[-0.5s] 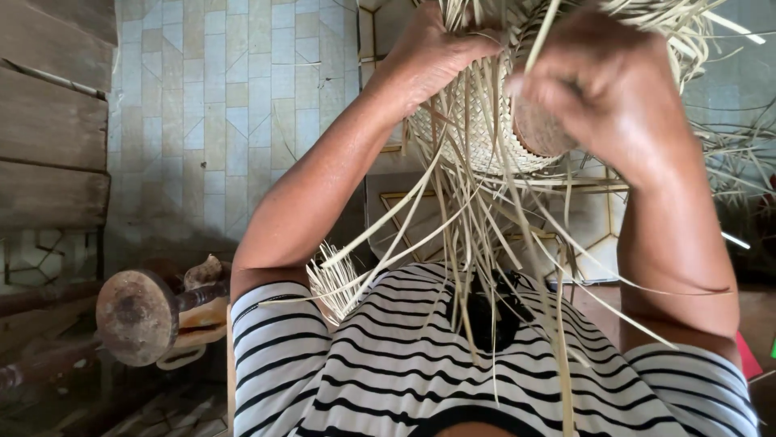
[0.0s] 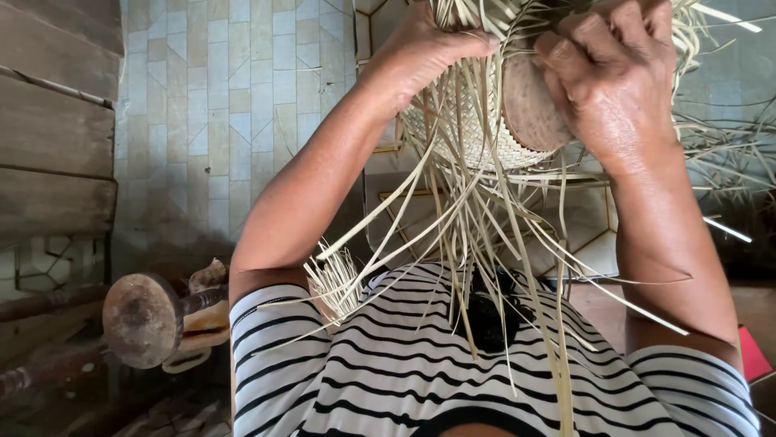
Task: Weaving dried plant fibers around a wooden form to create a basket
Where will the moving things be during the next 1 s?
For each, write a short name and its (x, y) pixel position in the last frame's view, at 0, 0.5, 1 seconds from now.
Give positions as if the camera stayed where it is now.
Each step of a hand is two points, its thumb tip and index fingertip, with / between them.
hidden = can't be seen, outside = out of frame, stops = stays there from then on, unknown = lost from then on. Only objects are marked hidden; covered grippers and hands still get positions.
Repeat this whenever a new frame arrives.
dried plant fiber strand: (524, 51) (549, 34) (578, 14)
left hand: (497, 49)/outside (499, 47)/(498, 33) (497, 44)/(489, 30)

